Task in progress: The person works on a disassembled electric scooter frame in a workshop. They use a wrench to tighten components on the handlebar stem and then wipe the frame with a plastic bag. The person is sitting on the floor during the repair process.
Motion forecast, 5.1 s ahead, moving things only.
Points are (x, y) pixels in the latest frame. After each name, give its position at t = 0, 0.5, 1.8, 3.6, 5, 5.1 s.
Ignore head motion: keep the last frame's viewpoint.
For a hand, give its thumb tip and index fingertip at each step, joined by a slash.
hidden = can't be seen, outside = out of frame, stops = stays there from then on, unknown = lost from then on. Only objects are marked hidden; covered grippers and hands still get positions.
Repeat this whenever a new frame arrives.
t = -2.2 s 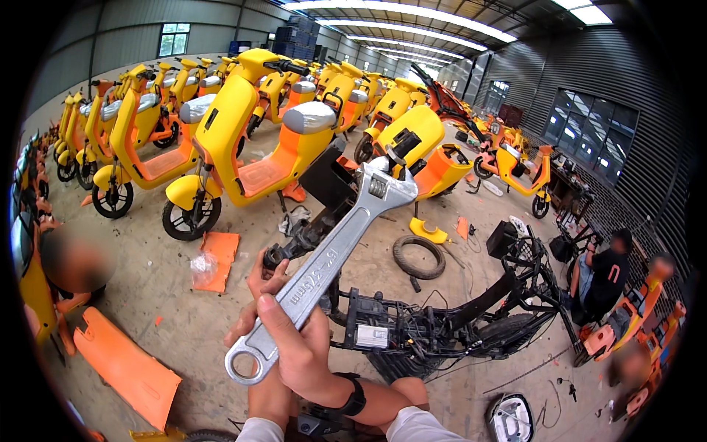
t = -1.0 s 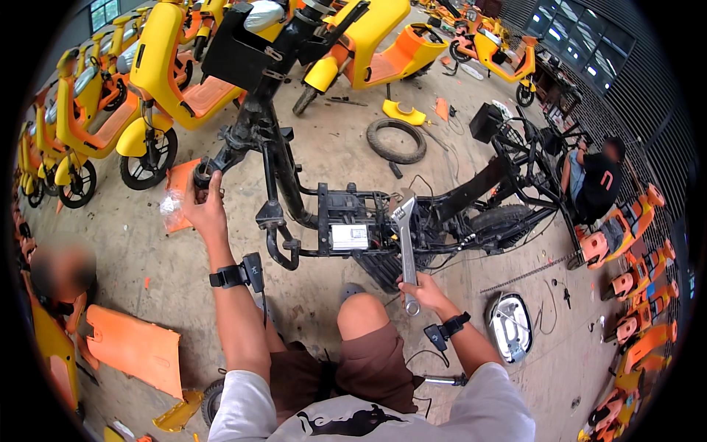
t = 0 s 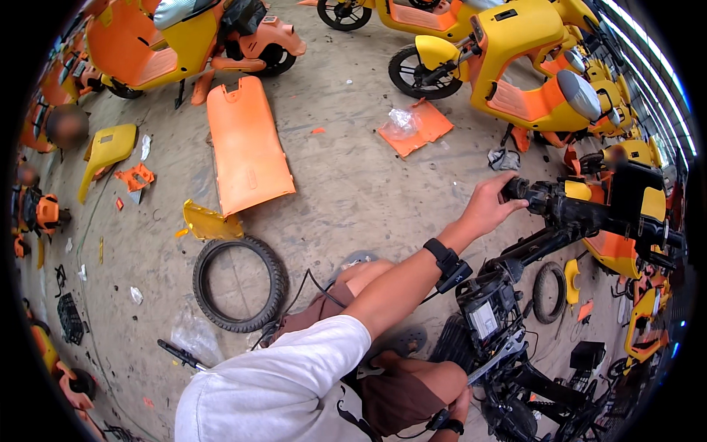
left hand: (526, 206)/(518, 175) (526, 204)/(516, 172) (171, 321)/(170, 321) (181, 285)/(185, 291) (243, 289)/(241, 289) (245, 289)/(241, 287)
right hand: (461, 378)/(462, 376) (457, 389)/(472, 388) (449, 357)/(468, 351) (452, 387)/(463, 386) outside outside

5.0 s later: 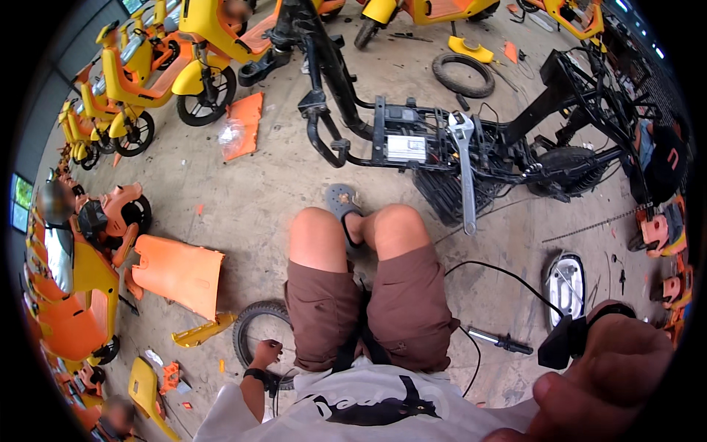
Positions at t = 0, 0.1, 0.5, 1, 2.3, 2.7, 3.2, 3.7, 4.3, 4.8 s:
left hand: (280, 346)/(281, 348) (281, 344)/(281, 346) (272, 318)/(274, 319) (400, 330)/(411, 323) (342, 157)/(345, 168) (367, 157)/(364, 170) (453, 175)/(452, 178) (467, 188)/(463, 188) (454, 191)/(450, 190) (425, 186)/(421, 185)
right hand: outside outside (429, 254)/(405, 234) (366, 155)/(354, 149) (402, 180)/(396, 198) (420, 188)/(416, 202) (404, 222)/(393, 260) (288, 315)/(310, 327) (265, 345)/(275, 346) (278, 337)/(288, 329)

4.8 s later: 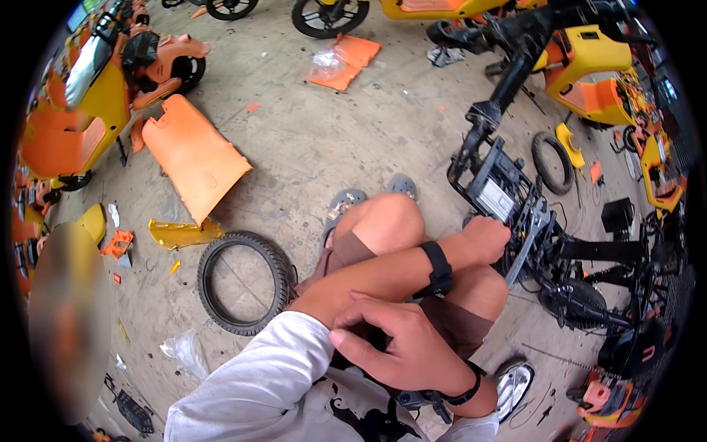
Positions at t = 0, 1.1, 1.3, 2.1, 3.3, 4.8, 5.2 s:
clear plastic bag: (328, 62) (328, 62) (328, 62) (328, 62) (328, 62) (381, 88) (366, 108)
left hand: (496, 247)/(492, 244) (493, 251)/(496, 245) (494, 250)/(496, 245) (495, 252)/(496, 245) (246, 145)/(246, 144) (284, 78)/(268, 112) (320, 124)/(304, 129)
right hand: (333, 343)/(340, 332) (344, 346)/(340, 342) (349, 336)/(345, 333) (343, 323)/(342, 330) (351, 75)/(359, 74) (370, 144)/(361, 141) (376, 173)/(364, 156)

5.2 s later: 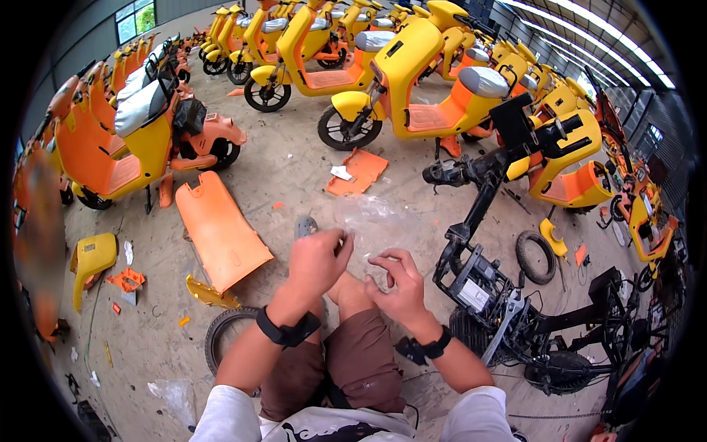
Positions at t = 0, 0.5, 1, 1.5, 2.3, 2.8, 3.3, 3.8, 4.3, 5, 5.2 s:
clear plastic bag: (376, 224) (357, 272) (378, 261) (421, 278) (617, 144) (605, 145) (614, 141) (615, 142) (615, 142) (610, 139) (616, 133)
left hand: (352, 240)/(342, 241) (369, 305)/(367, 302) (368, 318)/(366, 314) (368, 312)/(373, 303) (417, 195)/(409, 174) (432, 190)/(426, 168) (440, 191)/(434, 169) stops
right hand: (382, 272)/(376, 261) (373, 254)/(362, 253) (404, 221)/(381, 214) (449, 223)/(435, 210) (587, 134)/(590, 110) (573, 149)/(566, 121) (580, 141)/(572, 115) (573, 130)/(574, 115) (574, 128)/(582, 117) (572, 129)/(576, 104) (570, 120)/(575, 101)

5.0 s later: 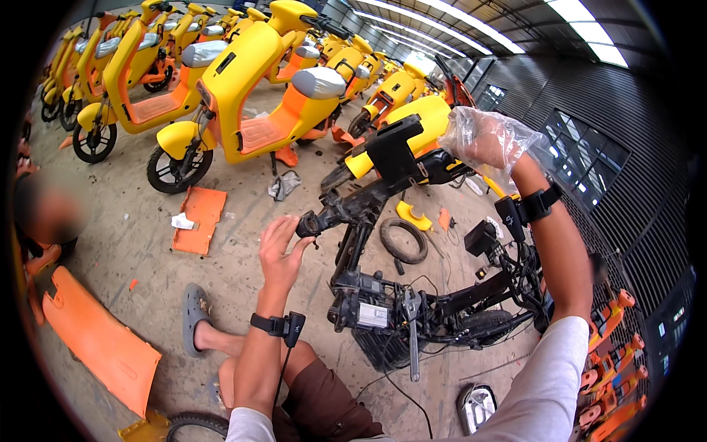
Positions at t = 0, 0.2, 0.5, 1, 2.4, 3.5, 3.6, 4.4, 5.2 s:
clear plastic bag: (488, 139) (497, 134) (493, 140) (504, 132) (484, 204) (492, 145) (492, 145) (490, 147) (493, 137)
right hand: (458, 147)/(459, 116) (458, 139)/(460, 114) (451, 143)/(455, 117) (482, 113)/(483, 97) (463, 193)/(464, 166) (468, 156)/(459, 132) (468, 157)/(459, 132) (460, 152)/(460, 127) (464, 148)/(464, 126)

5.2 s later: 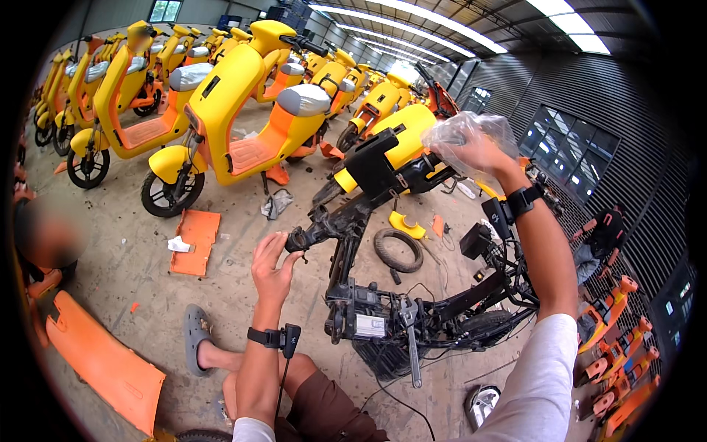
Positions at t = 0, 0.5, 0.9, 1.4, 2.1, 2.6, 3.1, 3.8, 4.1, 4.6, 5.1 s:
clear plastic bag: (471, 141) (468, 147) (472, 140) (466, 147) (467, 150) (466, 148) (466, 150) (463, 147) (466, 144) (464, 134) (522, 131)
right hand: (442, 156)/(442, 133) (439, 156)/(440, 136) (442, 150)/(446, 129) (441, 160)/(450, 131) (444, 161)/(446, 129) (442, 158)/(442, 138) (444, 150)/(440, 137) (441, 160)/(435, 137) (443, 152)/(436, 131) (436, 150)/(433, 130) (524, 114)/(512, 100)

